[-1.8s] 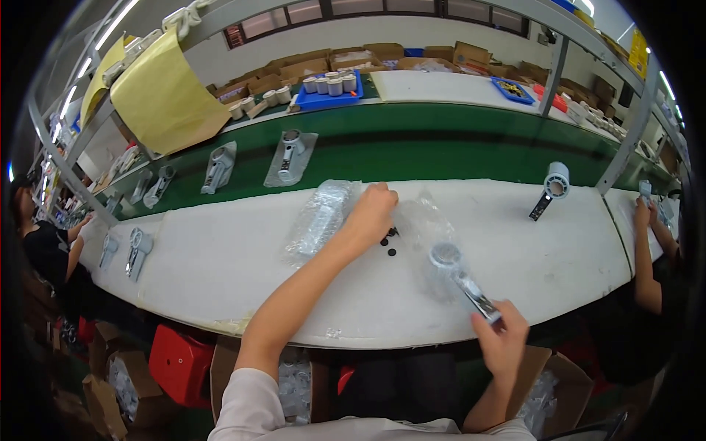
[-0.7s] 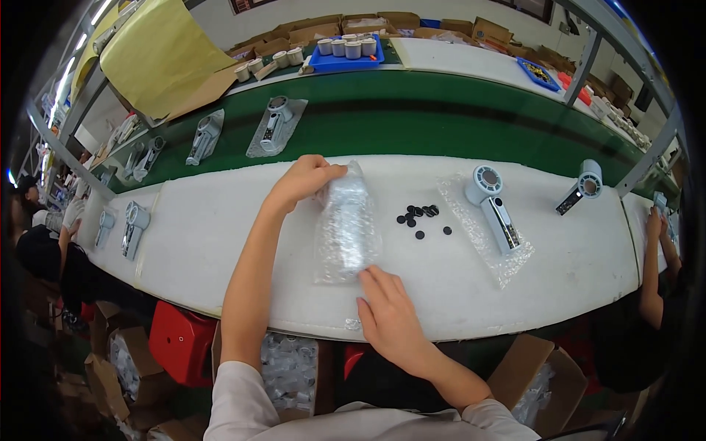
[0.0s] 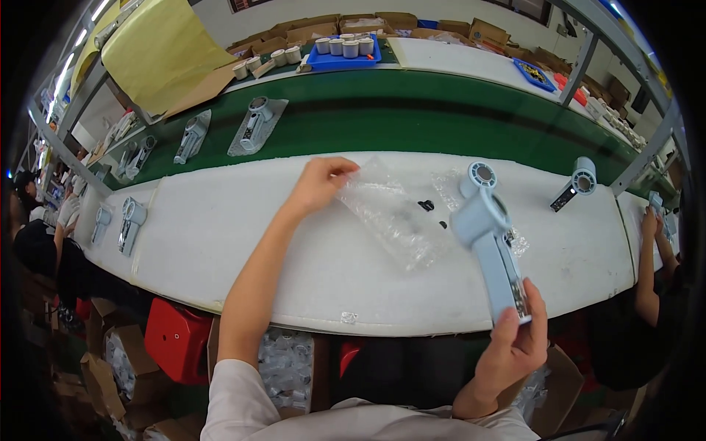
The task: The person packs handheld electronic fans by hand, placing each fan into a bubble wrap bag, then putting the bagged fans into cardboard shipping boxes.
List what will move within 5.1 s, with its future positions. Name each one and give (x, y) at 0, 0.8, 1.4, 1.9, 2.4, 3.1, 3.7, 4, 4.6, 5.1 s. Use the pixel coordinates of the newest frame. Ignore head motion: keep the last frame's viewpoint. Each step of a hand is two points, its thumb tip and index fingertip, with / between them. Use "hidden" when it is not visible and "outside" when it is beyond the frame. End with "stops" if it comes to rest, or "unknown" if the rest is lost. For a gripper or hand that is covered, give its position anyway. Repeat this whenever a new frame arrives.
light blue handheld fan: (494, 251) (378, 191) (382, 183) (385, 184) (384, 183) (388, 185) (388, 185) (393, 185) stops
clear bubble wrap bag: (392, 215) (381, 199) stops
left hand: (343, 182)/(353, 168) (368, 221)/(352, 179) (385, 210)/(392, 192) (386, 208)/(392, 196) (387, 206)/(393, 195) (391, 209)/(399, 193) (392, 209)/(397, 195) (395, 210)/(399, 194) stops
right hand: (504, 309)/(521, 283) (494, 218)/(503, 212) (496, 217)/(483, 199) (486, 222)/(475, 204) (482, 231)/(472, 205) (478, 232)/(472, 203) (477, 232)/(474, 201) (481, 228)/(479, 198) stops

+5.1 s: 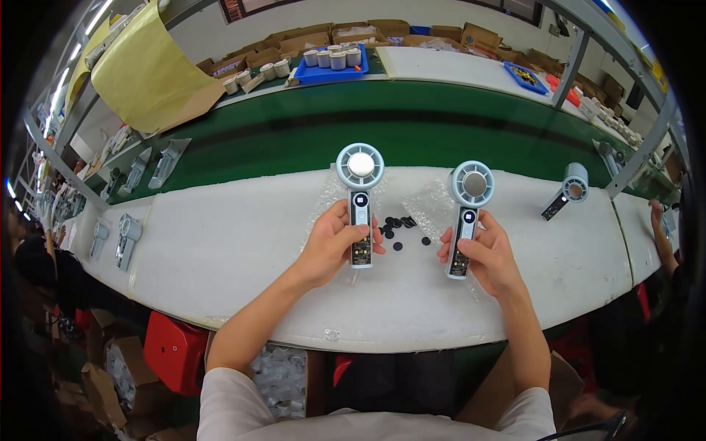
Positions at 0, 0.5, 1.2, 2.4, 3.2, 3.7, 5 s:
light blue handheld fan: (467, 216) (488, 223) (604, 370) (474, 254) (494, 249) (487, 236) (434, 117)
clear bubble wrap bag: (435, 218) (435, 218) (435, 218) (435, 218) (435, 218) (435, 218) (430, 126)
light blue handheld fan: (361, 202) (350, 213) (218, 370) (335, 268) (344, 259) (340, 243) (318, 124)
left hand: (366, 230)/(369, 211) (345, 200)/(365, 208) (174, 398)/(241, 347) (348, 297)/(353, 257) (356, 292)/(358, 246) (364, 271)/(359, 236) (301, 180)/(289, 156)
right hand: (460, 243)/(460, 213) (508, 216)/(473, 211) (597, 390)/(606, 342) (476, 286)/(467, 256) (485, 285)/(481, 254) (488, 266)/(484, 234) (432, 136)/(445, 120)

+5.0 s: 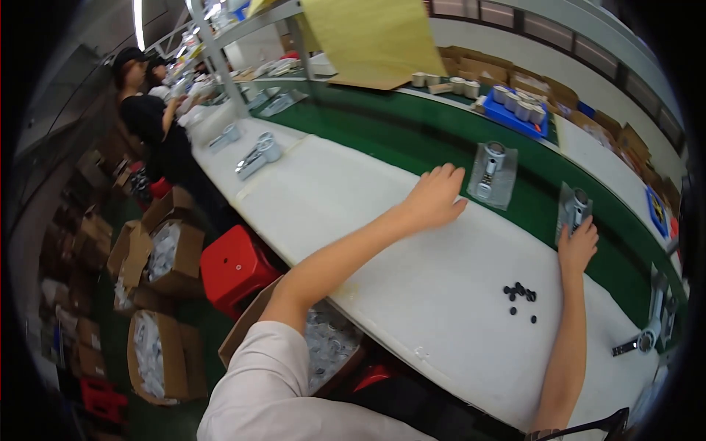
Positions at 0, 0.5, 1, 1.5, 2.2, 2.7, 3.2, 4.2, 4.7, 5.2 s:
light blue handheld fan: (578, 209) (491, 172) stops
clear bubble wrap bag: (572, 216) (493, 179) stops
light blue handheld fan: hidden hidden hidden hidden hidden hidden hidden (513, 292) (499, 291) (535, 303)
clear bubble wrap bag: hidden hidden hidden hidden hidden hidden hidden (510, 297) (496, 291) (532, 293)
fan in bubble wrap bag: hidden hidden hidden hidden hidden hidden hidden (490, 252) (471, 225) (471, 225)
left hand: (457, 202)/(457, 175) (297, 363)/(290, 358) (329, 344)/(316, 343) (328, 340)/(323, 351) (318, 342)/(314, 352) (301, 341)/(303, 348) (242, 318)/(250, 325) (517, 236)/(496, 234) (522, 238)/(505, 242) (548, 214)/(539, 231)
right hand: (569, 226)/(585, 218) (344, 311)/(334, 277) (341, 305)/(329, 271) (346, 314)/(343, 286) (343, 318)/(342, 289) (345, 314)/(337, 282) (341, 304)/(331, 269) (477, 353)/(479, 337) (472, 341)/(492, 332) (529, 367)/(543, 347)

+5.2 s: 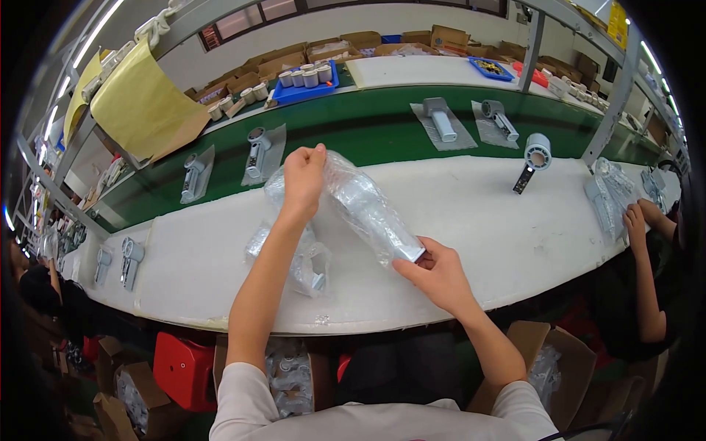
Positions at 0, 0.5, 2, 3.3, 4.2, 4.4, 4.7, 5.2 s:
light blue handheld fan: (375, 217) (465, 239) (481, 207) (481, 207) (486, 190) (483, 193) stops
clear bubble wrap bag: (367, 212) (460, 235) (508, 197) stops
light blue handheld fan: (289, 259) (289, 259) (357, 266) (423, 203) (434, 185) stops
clear bubble wrap bag: (291, 261) (291, 261) (349, 264) (463, 209) stops
left hand: (323, 146)/(326, 164) (424, 180)/(415, 184) (297, 221)/(303, 237) (431, 212)/(415, 239) (436, 209)/(437, 199) stops
right hand: (404, 266)/(408, 243) (489, 257)/(491, 244) (395, 300)/(392, 275) (432, 249)/(432, 219) (504, 201)/(490, 187) (499, 204)/(485, 183) (495, 211)/(481, 187) (497, 210)/(485, 184)

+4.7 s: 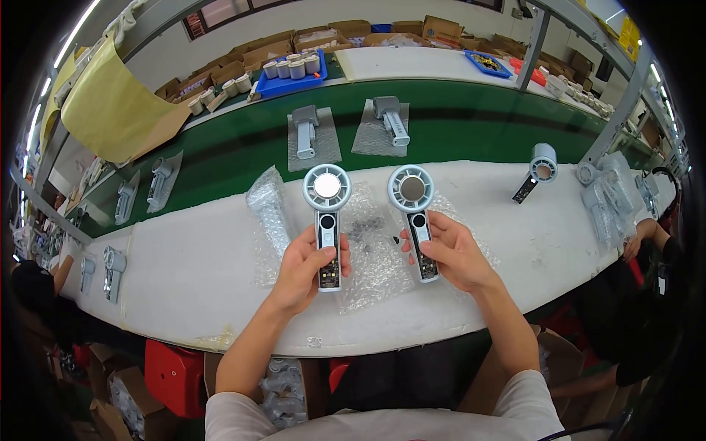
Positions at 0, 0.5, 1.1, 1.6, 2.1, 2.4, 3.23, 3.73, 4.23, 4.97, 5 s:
light blue handheld fan: (417, 219) (421, 217) (423, 215) (425, 213) (428, 211) (430, 208) (446, 186) (484, 193) (599, 296) (491, 236) (490, 239)
light blue handheld fan: (328, 223) (333, 223) (335, 221) (336, 216) (343, 215) (341, 214) (350, 203) (322, 212) (197, 371) (330, 259) (337, 256)
left hand: (334, 252)/(341, 235) (339, 248)/(345, 232) (340, 245)/(346, 228) (341, 242)/(349, 217) (348, 239)/(353, 225) (346, 237)/(352, 221) (351, 215)/(356, 204) (317, 202)/(345, 200) (158, 408)/(198, 348) (331, 295)/(325, 249) (339, 293)/(332, 248)

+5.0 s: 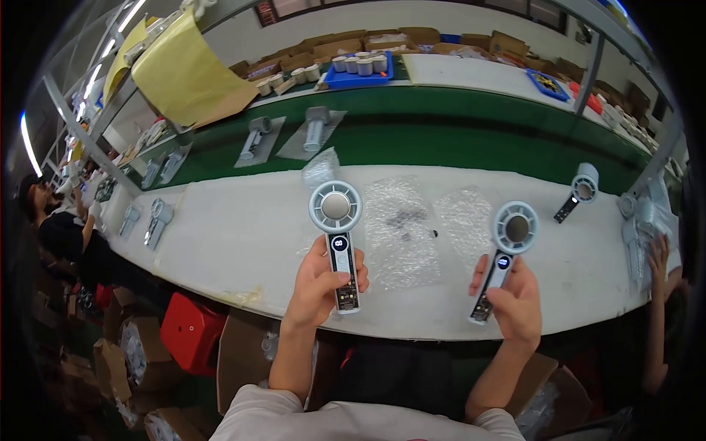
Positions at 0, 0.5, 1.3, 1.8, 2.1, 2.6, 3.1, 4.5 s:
light blue handheld fan: (503, 260) (503, 252) (491, 122) (479, 124) (479, 124) (479, 124) hidden hidden
clear bubble wrap bag: (466, 229) (466, 229) (481, 136) (479, 134) (479, 134) (479, 134) hidden hidden
light blue handheld fan: (340, 243) (374, 236) (419, 114) (401, 112) stops
clear bubble wrap bag: (400, 233) (400, 233) (415, 124) (402, 118) stops
left hand: (336, 276)/(341, 235) (378, 265)/(384, 233) (421, 128)/(413, 110) (318, 211)/(314, 195) (266, 366)/(267, 366) (351, 366)/(335, 365) (360, 348)/(347, 343) (224, 366)/(218, 363)
right hand: (494, 292)/(497, 248) (490, 283)/(487, 249) (485, 143)/(494, 132) (419, 153)/(421, 140) (359, 229)/(346, 219) (365, 260)/(350, 258) (372, 264)/(356, 261) (355, 264)/(337, 257)

